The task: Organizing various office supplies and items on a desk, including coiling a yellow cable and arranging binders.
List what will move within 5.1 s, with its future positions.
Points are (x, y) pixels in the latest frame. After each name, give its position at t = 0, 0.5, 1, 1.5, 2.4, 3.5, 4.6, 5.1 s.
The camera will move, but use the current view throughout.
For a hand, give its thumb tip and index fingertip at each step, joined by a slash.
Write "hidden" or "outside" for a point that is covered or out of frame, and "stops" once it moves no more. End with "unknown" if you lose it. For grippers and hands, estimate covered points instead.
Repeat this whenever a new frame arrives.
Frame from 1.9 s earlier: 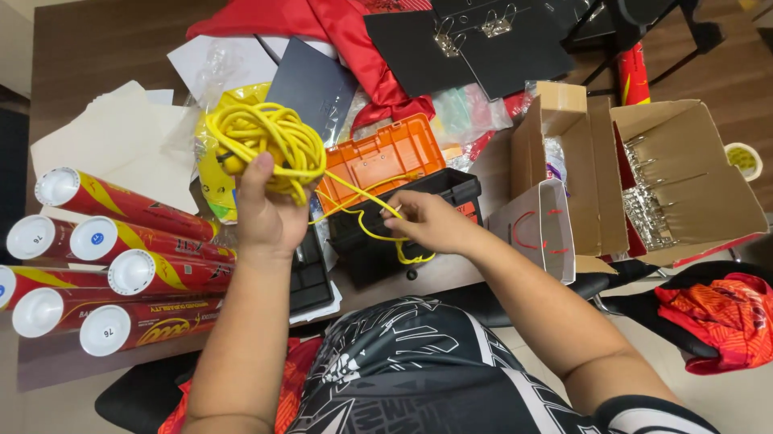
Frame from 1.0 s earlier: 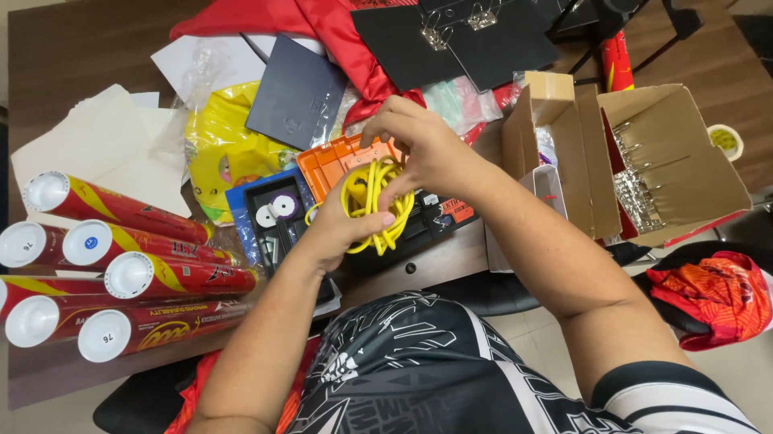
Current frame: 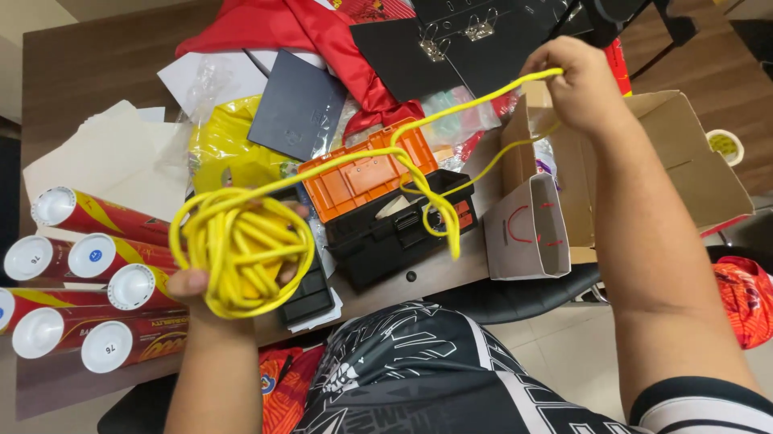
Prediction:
coiled yellow cable: (242, 251) (45, 368) (100, 252) (338, 194) (299, 169) (210, 165) (321, 213) (226, 142)
left hand: (192, 278)/(259, 204) (25, 360)/(54, 309) (106, 264)/(123, 204) (332, 223)/(349, 142) (253, 164)/(312, 150) (226, 165)/(158, 167) (274, 204)/(329, 175) (203, 142)/(176, 122)
right hand: (554, 75)/(533, 72) (593, 56)/(568, 48) (506, 138)/(494, 116) (340, 210)/(334, 149) (379, 205)/(373, 179) (397, 193)/(391, 191) (380, 215)/(369, 183) (358, 223)/(336, 192)

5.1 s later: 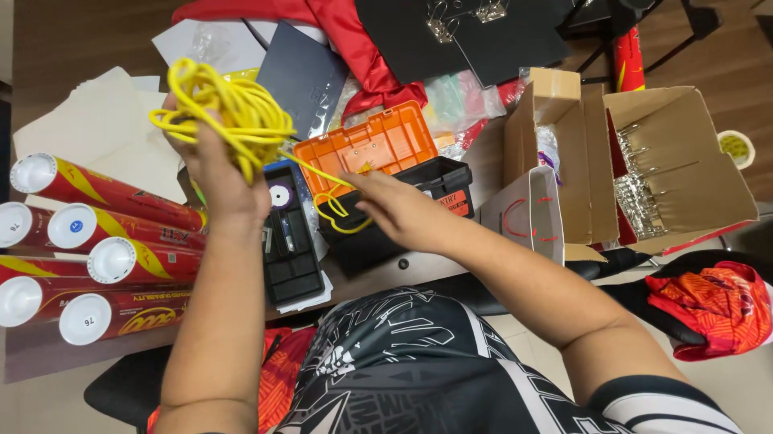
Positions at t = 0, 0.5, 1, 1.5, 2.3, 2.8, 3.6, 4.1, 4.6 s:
coiled yellow cable: (230, 118) (355, 202) (361, 154) (385, 151) (478, 79) (432, 220) (439, 199) (434, 214) (407, 149)
left hand: (205, 117)/(179, 95) (339, 185)/(361, 164) (351, 149)/(335, 122) (413, 181)/(335, 96) (390, 230)/(383, 178) (411, 106)/(384, 108) (440, 243)/(451, 209) (404, 186)/(422, 167) (410, 164)/(378, 119)
right hand: (362, 209)/(341, 176) (361, 145)/(335, 134) (387, 156)/(361, 126) (410, 158)/(376, 132) (475, 103)/(501, 48) (483, 238)/(430, 166) (440, 211)/(431, 151) (458, 200)/(416, 189) (438, 138)/(428, 100)

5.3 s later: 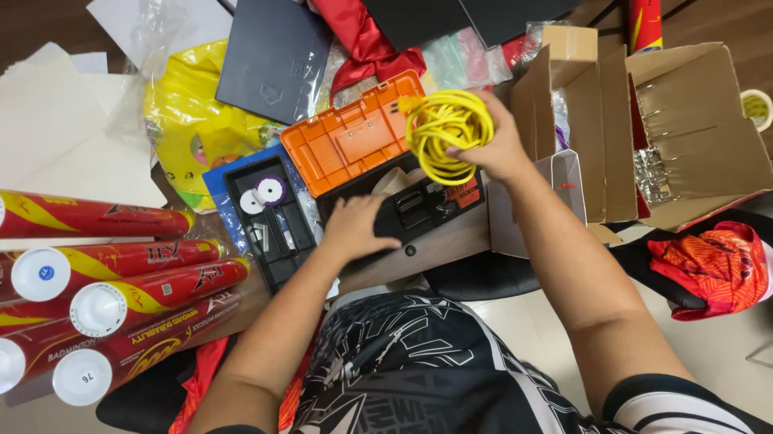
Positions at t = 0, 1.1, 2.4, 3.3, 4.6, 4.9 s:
coiled yellow cable: (448, 133) (452, 187) (419, 213) (415, 209) (402, 211) (408, 206)
crumpled clear plastic bag: hidden (411, 211) (355, 218) (373, 216) (365, 221) (370, 222)
roll of beige tape: hidden (389, 203) hidden (344, 217) (332, 221) (348, 224)
left hand: (395, 248)/(387, 193) (397, 262)/(390, 251) (344, 236)/(332, 207) (370, 223)/(393, 205) (368, 232)/(382, 215) (392, 232)/(391, 198)
right hand: (448, 154)/(458, 96) (448, 192)/(468, 163) (420, 213)/(423, 182) (435, 202)/(429, 188) (405, 237)/(395, 192) (403, 235)/(393, 180)

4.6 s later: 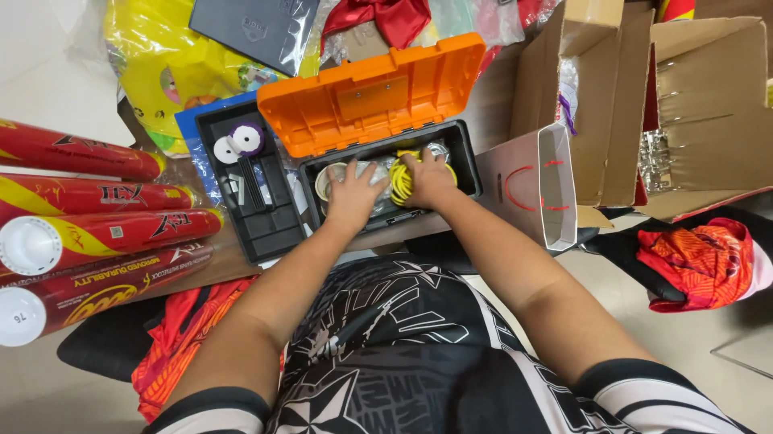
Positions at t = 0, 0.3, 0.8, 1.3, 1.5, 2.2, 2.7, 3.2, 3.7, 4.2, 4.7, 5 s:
coiled yellow cable: (408, 178) (414, 174) (423, 171) (415, 171) (413, 175) (418, 164) (416, 167) (418, 170) (410, 173) (413, 169) (411, 175) (410, 175)
crumpled clear plastic bag: (368, 184) (373, 186) (379, 186) (376, 184) (375, 186) (342, 192) (347, 193) (344, 190) stops
roll of beige tape: (333, 182) (350, 187) (356, 183) (357, 186) (355, 187) (379, 181) (383, 184) hidden hidden hidden hidden (384, 188)
left hand: (371, 196)/(387, 180) (395, 200)/(397, 164) (367, 204)/(351, 163) (370, 204)/(349, 161) (367, 209)/(347, 163) (373, 184)/(377, 158) (380, 184)/(382, 159) (418, 184)/(405, 176) (400, 178)/(400, 164) (400, 179)/(391, 158) (391, 187)/(394, 169) (357, 239)/(363, 233)
right hand: (408, 205)/(403, 157) (407, 203)/(402, 144) (416, 201)/(420, 149) (401, 195)/(411, 144) (411, 194)/(416, 144) (410, 183)/(414, 142) (411, 191)/(417, 142) (428, 172)/(435, 157) (402, 188)/(412, 148) (398, 184)/(407, 142) (412, 193)/(422, 148) (417, 210)/(419, 180)

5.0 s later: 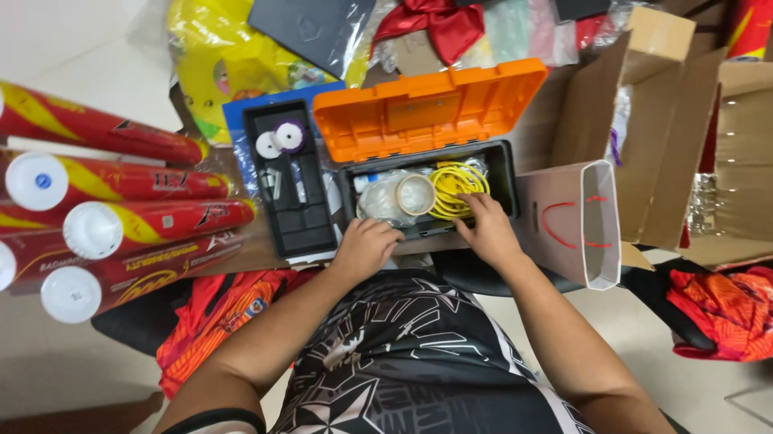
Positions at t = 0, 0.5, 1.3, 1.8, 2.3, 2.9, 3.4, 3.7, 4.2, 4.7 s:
coiled yellow cable: (457, 190) (442, 200) (478, 172) hidden hidden hidden hidden hidden hidden hidden
black toolbox with orange lid: (428, 166) (428, 166) (447, 171) (430, 198) (434, 194) (436, 212) stops
black lever arch binder: hidden hidden outside outside outside outside outside outside (425, 22) (425, 39)
left hand: (393, 247)/(400, 241) (377, 241)/(382, 235) (333, 146)/(363, 131) (368, 232)/(353, 196) (372, 220)/(358, 185) (399, 103)/(401, 82) (420, 72)/(426, 59) (407, 52)/(401, 48) (401, 61)/(395, 54) (380, 93)/(374, 85)
right hand: (456, 224)/(461, 195) (455, 222)/(461, 192) (603, 112)/(589, 103) (508, 214)/(527, 198) (498, 198)/(528, 162) (502, 23)/(498, 21) (503, 21)/(499, 30) (474, 49)/(472, 60) (545, 83)/(547, 95) (553, 77)/(542, 89)

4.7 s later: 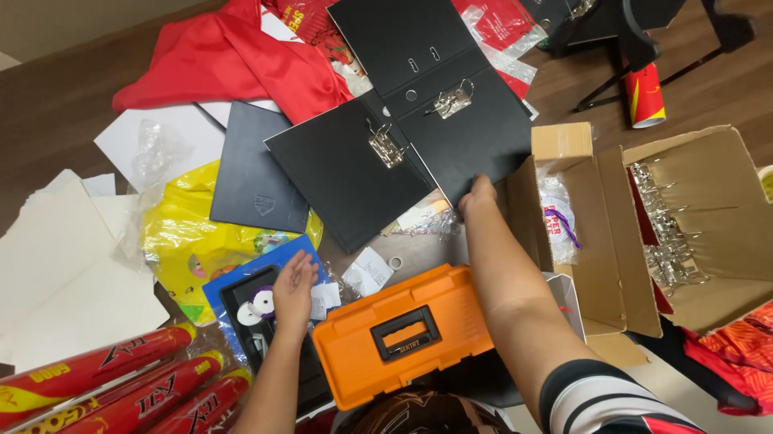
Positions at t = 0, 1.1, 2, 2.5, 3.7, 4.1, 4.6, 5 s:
black lever arch binder: (443, 90) (499, 218) outside outside outside outside outside outside
left hand: (307, 265)/(303, 253) (357, 265)/(375, 245) (267, 399)/(249, 368) (322, 381)/(319, 361) (280, 425)/(267, 360) (275, 393)/(313, 362) (327, 368)/(328, 328) (288, 357)/(299, 308)
right hand: (476, 172)/(472, 180) (612, 301)/(627, 257) (528, 326)/(522, 275) (466, 374)/(459, 331) (484, 391)/(465, 360) outside/(360, 380) outside/(464, 351) outside/(567, 403)

